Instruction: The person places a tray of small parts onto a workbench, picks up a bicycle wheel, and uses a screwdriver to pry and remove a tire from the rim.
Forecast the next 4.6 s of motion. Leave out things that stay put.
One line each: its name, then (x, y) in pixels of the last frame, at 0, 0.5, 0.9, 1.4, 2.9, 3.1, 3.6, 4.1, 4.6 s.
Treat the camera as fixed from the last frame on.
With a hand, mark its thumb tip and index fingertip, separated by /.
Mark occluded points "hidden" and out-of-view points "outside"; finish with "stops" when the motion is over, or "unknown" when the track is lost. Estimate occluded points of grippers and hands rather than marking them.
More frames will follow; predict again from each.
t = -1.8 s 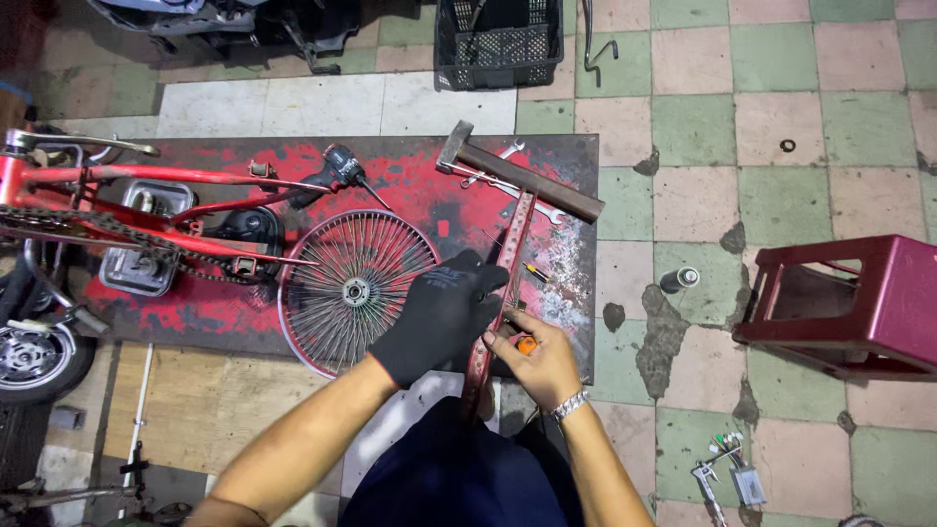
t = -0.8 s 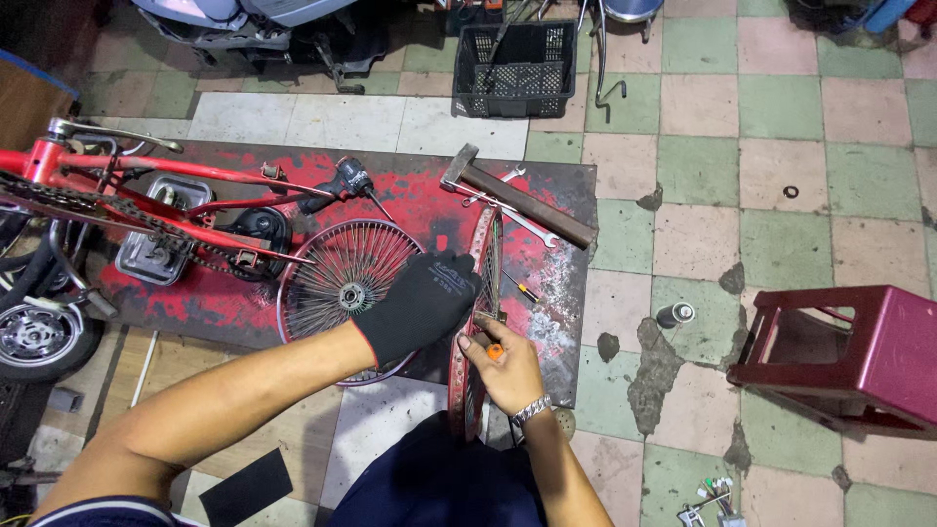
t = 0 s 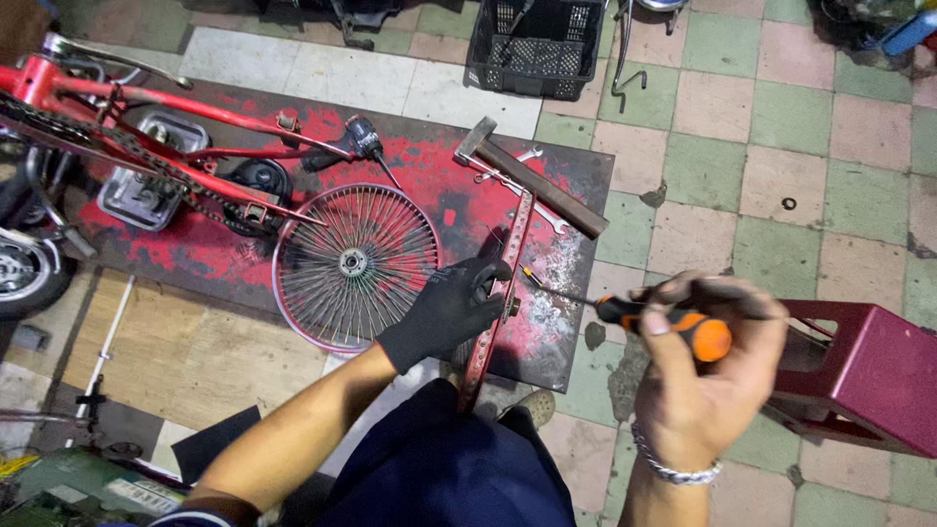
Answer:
orange and black screwdriver: (651, 318) (601, 292) (559, 279) hidden (563, 262) (513, 318) (510, 325) (518, 331) (527, 300)
left hand: (507, 305)/(505, 272) (506, 303)/(510, 275) (503, 289)/(508, 272) (504, 291)/(505, 261) (503, 290)/(498, 269) (502, 295)/(506, 272) (499, 289)/(497, 280) (496, 292)/(496, 284) (498, 281)/(493, 269)
right hand: (639, 312)/(695, 291) (597, 289)/(639, 276) (542, 259)/(562, 236) (458, 220)/(509, 187) (562, 286)/(564, 250) (478, 329)/(511, 280) (467, 334)/(501, 280) (472, 336)/(510, 288) (503, 290)/(508, 272)

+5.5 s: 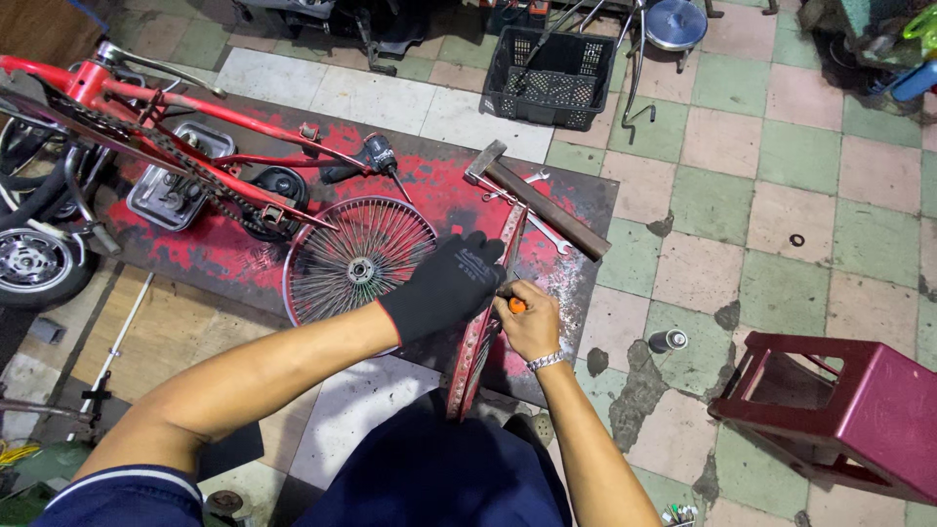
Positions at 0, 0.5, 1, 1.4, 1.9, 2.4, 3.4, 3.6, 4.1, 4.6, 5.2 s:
orange and black screwdriver: (515, 306) (587, 294) (602, 287) (589, 283) (570, 260) (547, 258) hidden hidden hidden hidden hidden
left hand: (486, 292)/(487, 279) (496, 302)/(498, 275) (505, 308)/(503, 283) (503, 311)/(500, 289) (498, 309)/(501, 284) (496, 308)/(499, 286) (499, 301)/(502, 283) (503, 303)/(497, 290) (500, 299)/(500, 272) (497, 300)/(499, 271) (498, 288)/(499, 269)
right hand: (498, 298)/(503, 295) (559, 283)/(578, 263) (619, 244)/(632, 256) (591, 238)/(620, 246) (550, 262)/(586, 229) (533, 257)/(555, 228) (440, 275)/(461, 223) (463, 246)/(467, 216) (464, 264)/(472, 230) (453, 258)/(475, 217) (452, 239)/(498, 206)

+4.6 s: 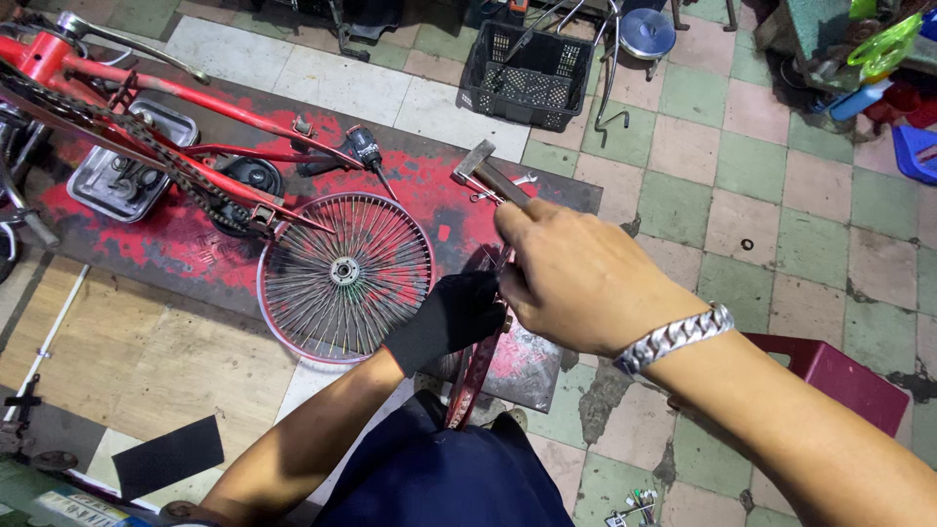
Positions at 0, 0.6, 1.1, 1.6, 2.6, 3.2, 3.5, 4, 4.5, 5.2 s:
orange and black screwdriver: hidden hidden hidden hidden hidden hidden hidden hidden (619, 279) (501, 345)
left hand: (502, 317)/(502, 289) (502, 306)/(501, 287) (506, 319)/(504, 287) (504, 319)/(503, 286) (497, 320)/(500, 291) (498, 317)/(496, 292) (495, 315)/(492, 291) (493, 316)/(491, 293) (491, 304)/(492, 291) (491, 321)/(493, 306)
right hand: (498, 277)/(516, 236) (492, 258)/(532, 226) (500, 262)/(537, 224) (527, 271)/(524, 238) (496, 300)/(507, 222) (491, 281)/(512, 204) (497, 288)/(499, 204) (505, 278)/(510, 221) (608, 298)/(623, 268) (471, 348)/(487, 315)

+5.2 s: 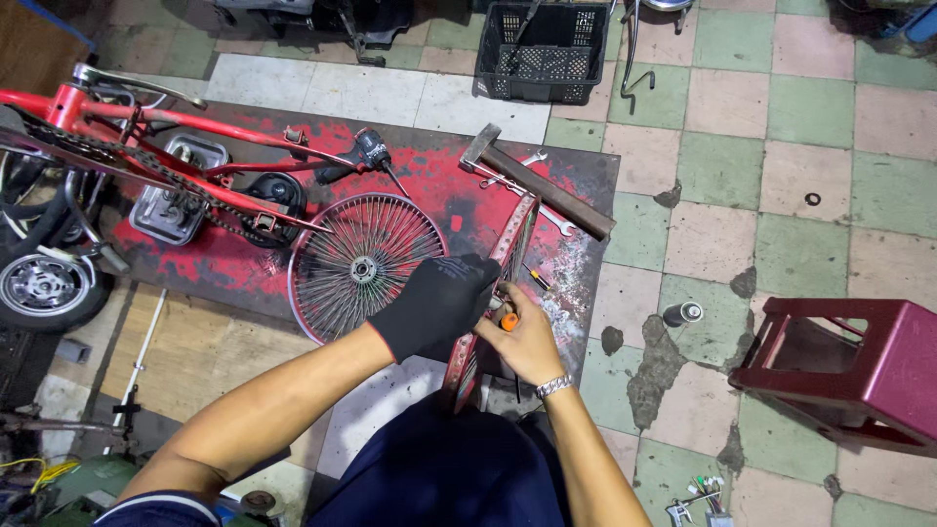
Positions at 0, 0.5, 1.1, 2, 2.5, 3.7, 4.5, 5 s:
orange and black screwdriver: (508, 321) (524, 320) (517, 318) (515, 317) (586, 304) (484, 309) stops
black work glove: hidden hidden hidden hidden hidden (416, 287) (407, 290) (443, 283)
left hand: (490, 297)/(491, 282) (490, 302)/(486, 288) (484, 304)/(505, 277) (487, 307)/(507, 278) (445, 298)/(448, 284) (403, 225)/(455, 217) (423, 272)/(424, 227) (380, 319)/(413, 299)
right hand: (474, 323)/(495, 289) (495, 315)/(497, 293) (492, 310)/(496, 300) (492, 310)/(494, 298) (568, 297)/(590, 275) (479, 237)/(489, 230) (463, 235)/(473, 228) (510, 213)/(525, 215)

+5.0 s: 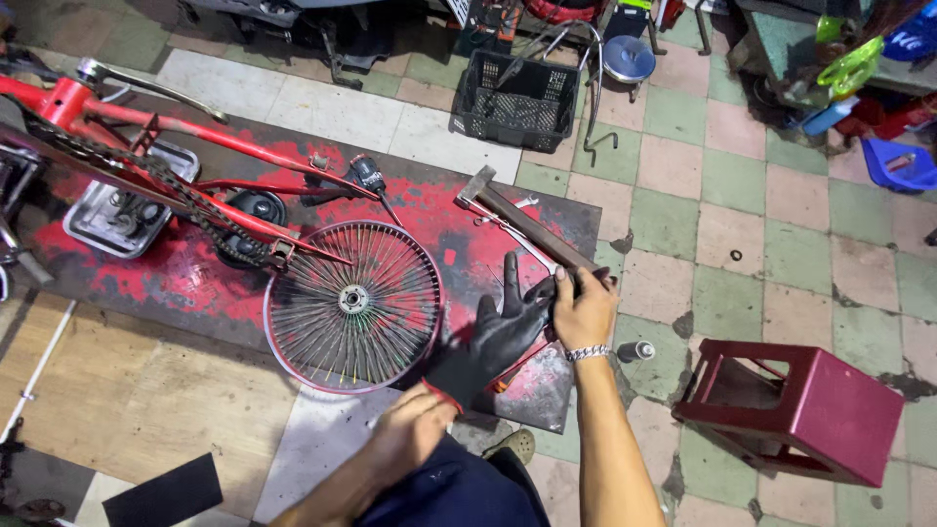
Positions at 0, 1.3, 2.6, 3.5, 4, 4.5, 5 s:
red-rimmed spoked bicycle wheel: (512, 359) (527, 334) (531, 341) stops
black work glove: (495, 334) (485, 245) stops
left hand: (443, 372)/(471, 350) (541, 319)/(540, 310) (546, 332)/(547, 315) (546, 335)/(550, 319) (547, 334)/(549, 318) (543, 338)/(550, 320) (541, 299)/(533, 288)
right hand: (560, 268)/(570, 270) (568, 286)/(562, 292) (550, 337)/(555, 325) stops

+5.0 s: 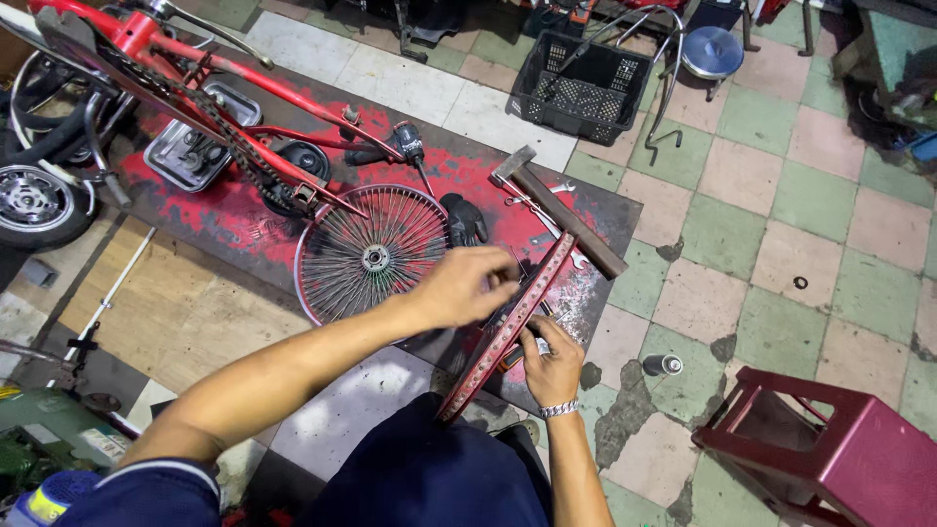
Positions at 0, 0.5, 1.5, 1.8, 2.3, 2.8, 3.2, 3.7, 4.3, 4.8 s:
red-rimmed spoked bicycle wheel: (507, 326) (510, 326) (506, 327) (488, 317) (485, 313) (487, 321) (484, 322) (482, 319) (478, 307) (473, 295)
left hand: (513, 288)/(508, 276) (506, 318)/(504, 311) (489, 309)/(488, 308) (455, 279)/(452, 282) (442, 275)/(441, 277) (451, 288)/(449, 286) (446, 288)/(446, 284) (449, 280)/(448, 279) (451, 278)/(452, 277) (453, 275)/(456, 272)
right hand: (523, 328)/(529, 320) (525, 334)/(526, 318) (516, 333)/(514, 321) (525, 339)/(529, 327) (521, 349)/(521, 340) (475, 310)/(479, 297) (484, 324)/(475, 307) (482, 323)/(473, 308) (482, 306)/(485, 297) (483, 297)/(486, 287)

